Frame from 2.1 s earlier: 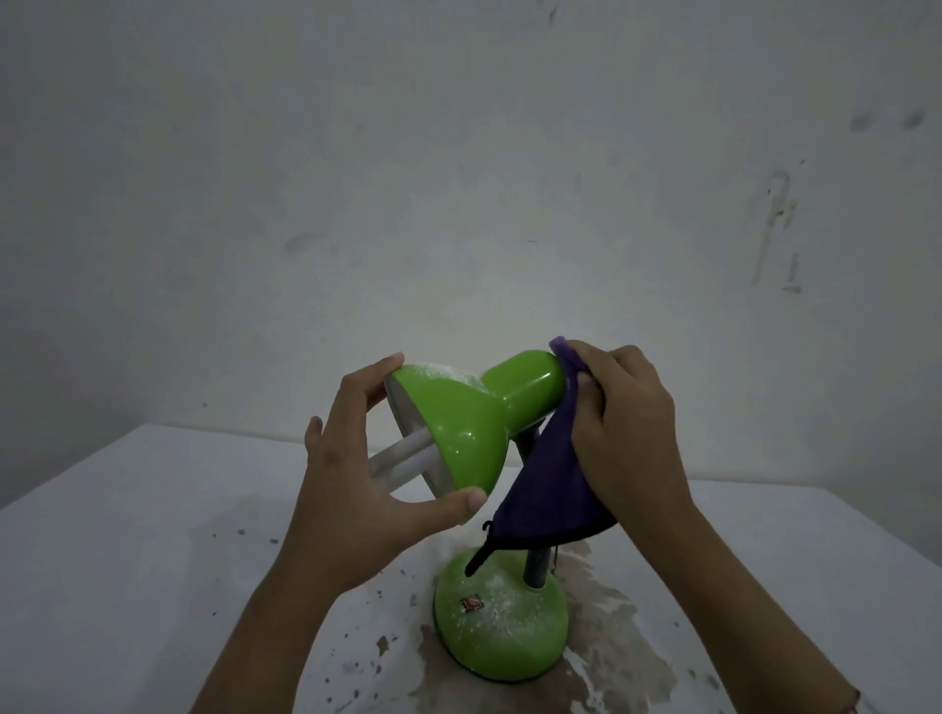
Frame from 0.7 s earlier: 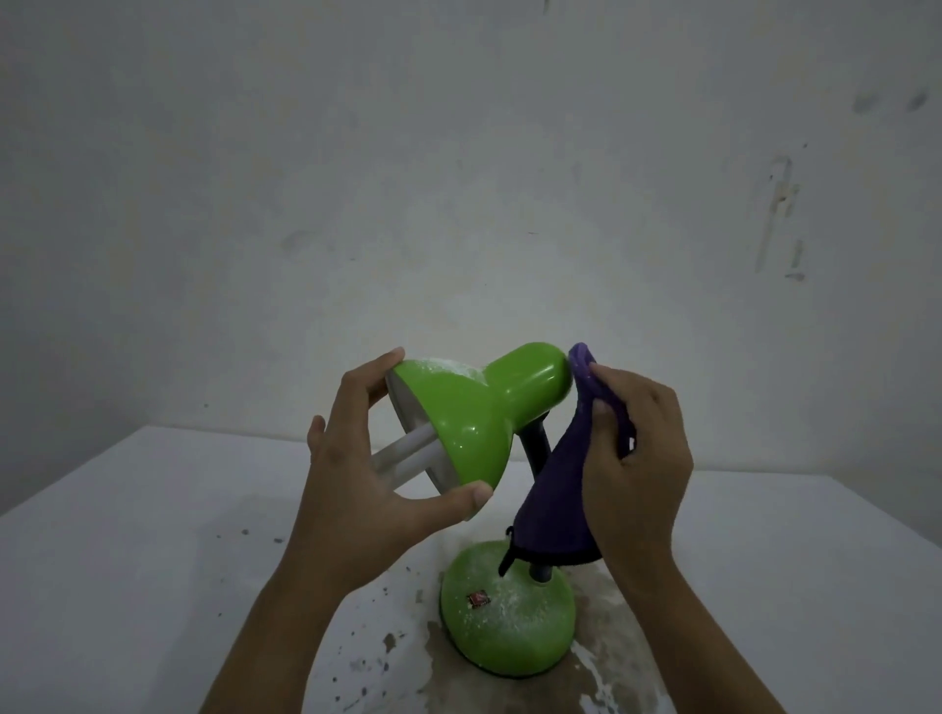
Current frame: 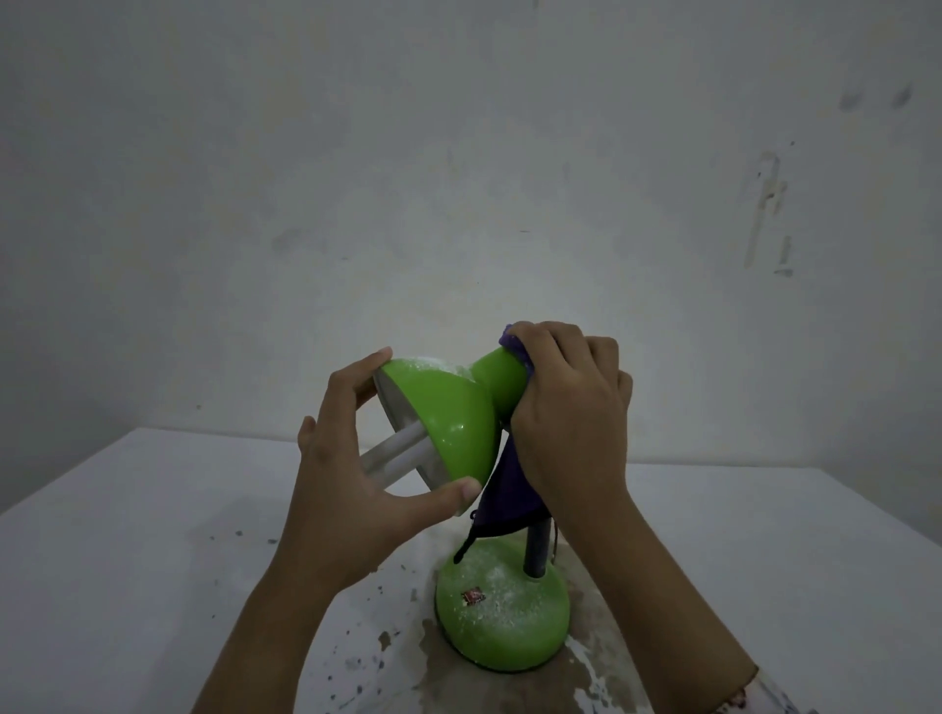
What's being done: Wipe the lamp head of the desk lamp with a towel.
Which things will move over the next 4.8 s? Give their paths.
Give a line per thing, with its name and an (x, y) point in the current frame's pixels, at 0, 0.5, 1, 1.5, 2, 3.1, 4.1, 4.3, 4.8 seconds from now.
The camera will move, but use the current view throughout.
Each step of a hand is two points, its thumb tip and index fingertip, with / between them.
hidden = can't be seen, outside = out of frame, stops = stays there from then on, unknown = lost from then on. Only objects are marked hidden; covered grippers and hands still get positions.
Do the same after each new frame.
purple towel: (506, 489) (527, 469) (519, 512) (567, 513) (522, 496) (539, 469) (534, 597) (579, 636) outside
right hand: (540, 384)/(510, 338) (575, 367)/(542, 328) (533, 423)/(523, 381) (593, 418)/(593, 384) (554, 406)/(557, 372) (585, 365)/(546, 327) (532, 457)/(509, 426) (551, 482)/(520, 458) (606, 504)/(580, 489)

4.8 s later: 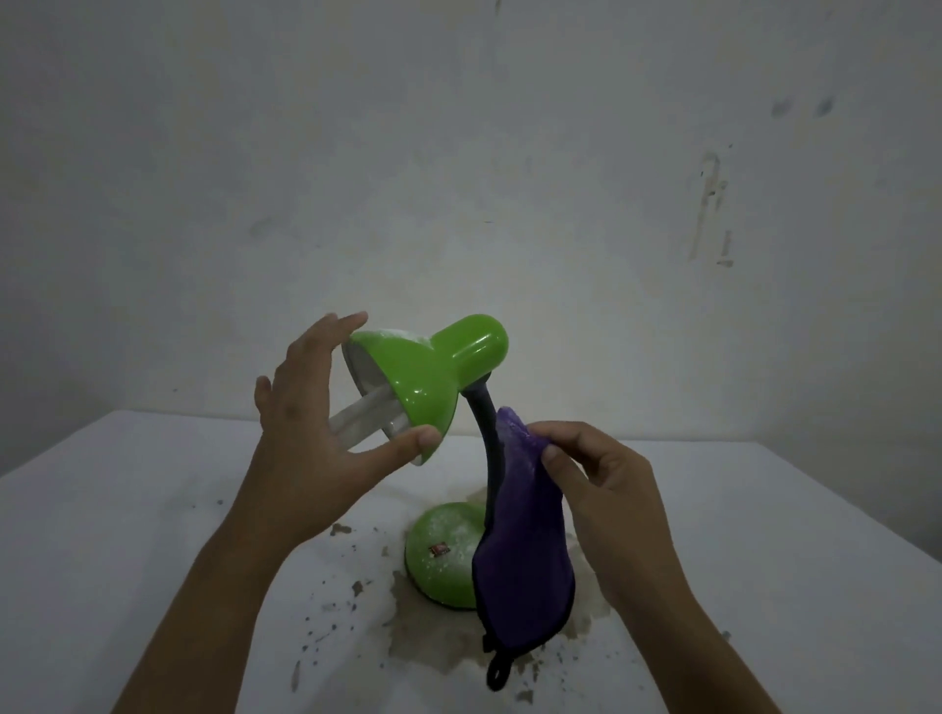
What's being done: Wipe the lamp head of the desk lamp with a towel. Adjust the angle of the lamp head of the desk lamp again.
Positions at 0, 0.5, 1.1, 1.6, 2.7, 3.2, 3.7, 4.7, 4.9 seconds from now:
green desk lamp: (427, 372) (427, 379) (427, 379) (427, 379) (443, 374) (447, 387) (477, 387) (473, 389) (485, 387)
purple towel: (523, 552) outside outside (179, 668) (149, 672) stops
left hand: (436, 431)/(371, 312) (460, 655)/(450, 554) (151, 654)/(150, 616) (234, 553)/(233, 548) (297, 361)/(359, 368) (369, 478)/(384, 422) (412, 489)/(426, 430) (410, 449)/(428, 440) (416, 439)/(425, 437)
right hand: (542, 449)/(516, 434) (489, 502)/(452, 503) (272, 641)/(245, 639) (326, 586)/(309, 567) (493, 478)/(494, 468) unknown

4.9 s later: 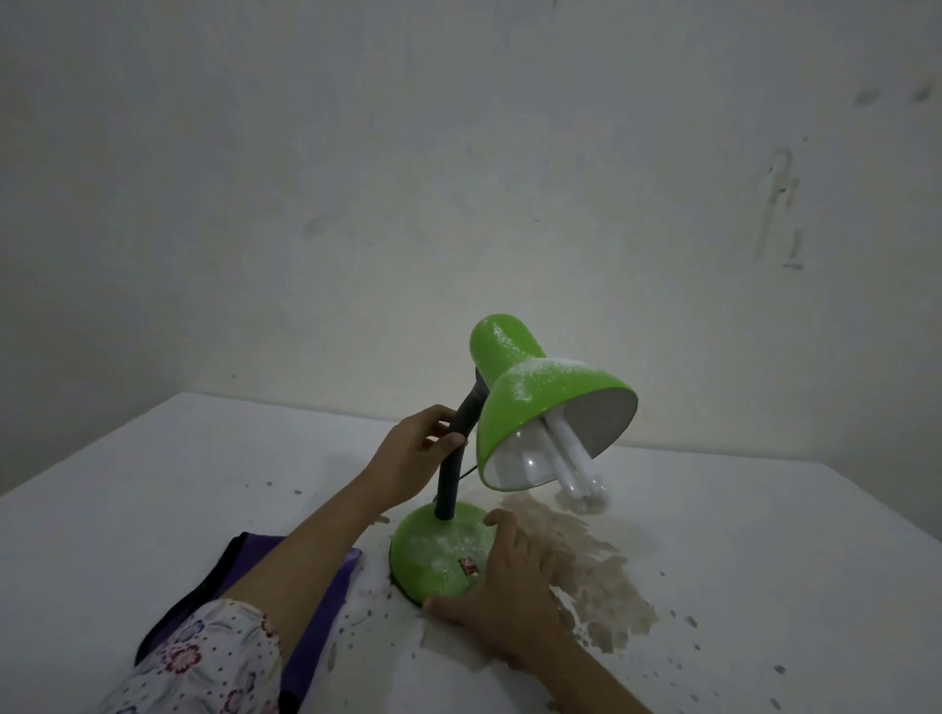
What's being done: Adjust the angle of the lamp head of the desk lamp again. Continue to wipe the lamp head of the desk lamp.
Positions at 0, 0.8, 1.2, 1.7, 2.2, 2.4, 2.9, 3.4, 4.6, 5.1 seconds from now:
green desk lamp: (527, 387) (583, 385) (580, 387) (580, 387) (580, 387) (580, 387) (580, 387) (580, 387) (588, 382) (587, 384)
purple towel: (312, 621) (312, 621) (312, 621) (260, 622) (358, 581) (393, 581) (398, 595) (379, 427) (515, 387) (515, 399)
left hand: (455, 436)/(464, 434) (473, 439)/(476, 427) (295, 522)/(298, 501) (284, 513)/(279, 530) (363, 470)/(364, 485) (379, 512)/(385, 472) (414, 452)/(418, 457) (404, 278)/(374, 306) (509, 361)/(521, 324) (535, 357)/(537, 310)
right hand: (426, 602)/(479, 521) (480, 606)/(493, 508) (466, 608)/(490, 505) (479, 524)/(494, 526) (388, 519)/(400, 542) (419, 501)/(412, 514) (474, 495)/(463, 504) (586, 454)/(701, 329) (590, 459)/(662, 345) (586, 454)/(663, 348)

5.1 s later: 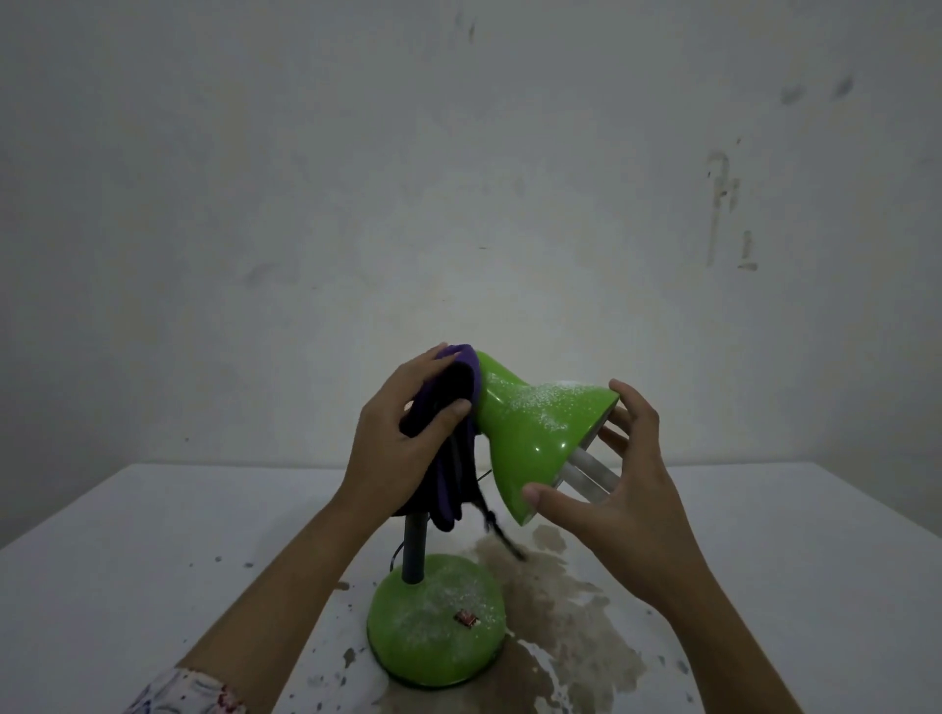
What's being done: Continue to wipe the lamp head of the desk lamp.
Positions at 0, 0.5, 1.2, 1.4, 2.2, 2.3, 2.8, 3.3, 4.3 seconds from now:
purple towel: (446, 449) (424, 397) (448, 437) (451, 438) (454, 442) (456, 444) (441, 443) (458, 473) (453, 462)
left hand: (466, 398)/(462, 349) (424, 366)/(451, 332) (451, 392)/(471, 361) (447, 420)/(473, 395) (451, 405)/(485, 394) (445, 423)/(480, 404) (461, 382)/(509, 374) (430, 455)/(474, 404) (438, 407)/(459, 357)

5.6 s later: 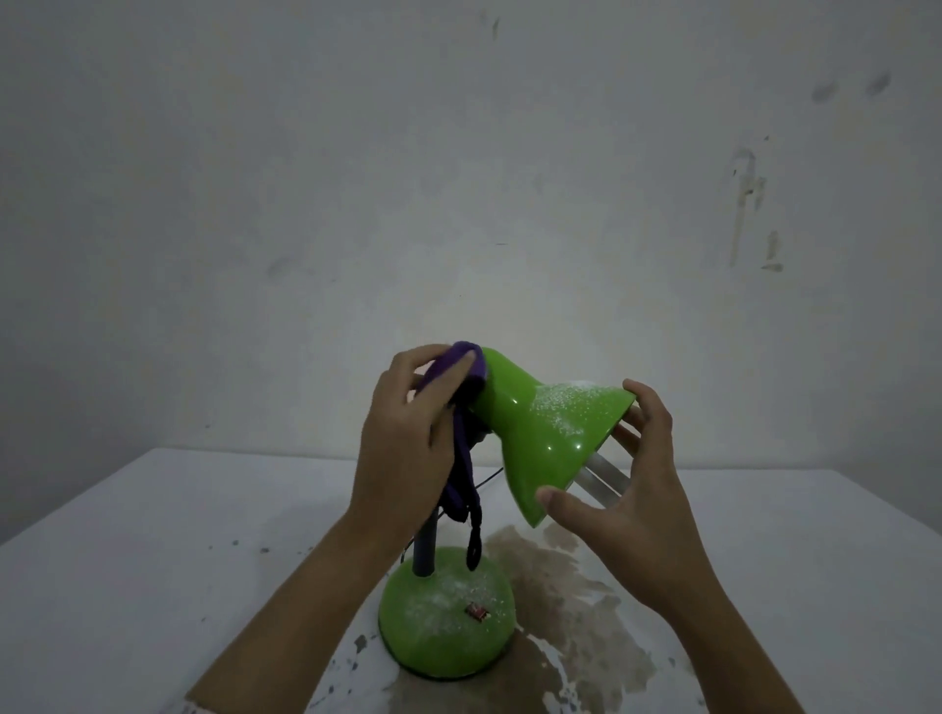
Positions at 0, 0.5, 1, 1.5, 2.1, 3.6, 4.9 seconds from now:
green desk lamp: (540, 423) (539, 422) (566, 422) (566, 421) (550, 422) (571, 432) (553, 427)
purple towel: (462, 442) (458, 495) (490, 513) (497, 512) (483, 501) (499, 506) (475, 514)
left hand: (449, 388)/(466, 349) (451, 450)/(475, 410) (506, 446)/(526, 406) (508, 442)/(526, 402) (495, 455)/(514, 418) (521, 414)/(557, 386) (506, 376)/(554, 353)

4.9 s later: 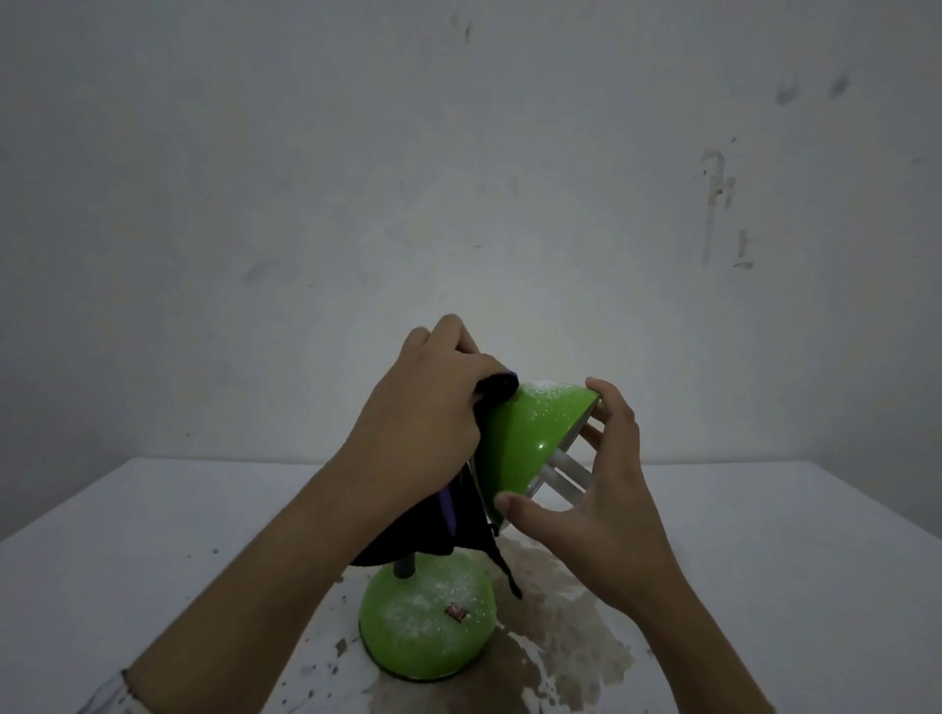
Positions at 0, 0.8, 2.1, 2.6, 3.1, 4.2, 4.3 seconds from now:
green desk lamp: (520, 424) (528, 397) (540, 446) (535, 446) (519, 424) (470, 434) (470, 434)
purple towel: (446, 512) (468, 547) (471, 548) (473, 558) (442, 581) outside outside
left hand: (476, 375)/(522, 352) (488, 441)/(526, 400) (526, 419)/(549, 403) (513, 440)/(540, 406) (450, 473)/(493, 432) (515, 589)/(524, 532) (548, 588)/(552, 535)
right hand: (498, 513)/(575, 375) (478, 510)/(571, 377) (599, 418)/(583, 407) (601, 417)/(583, 407) (603, 419)/(581, 407) (479, 635)/(473, 577) (537, 625)/(526, 589)

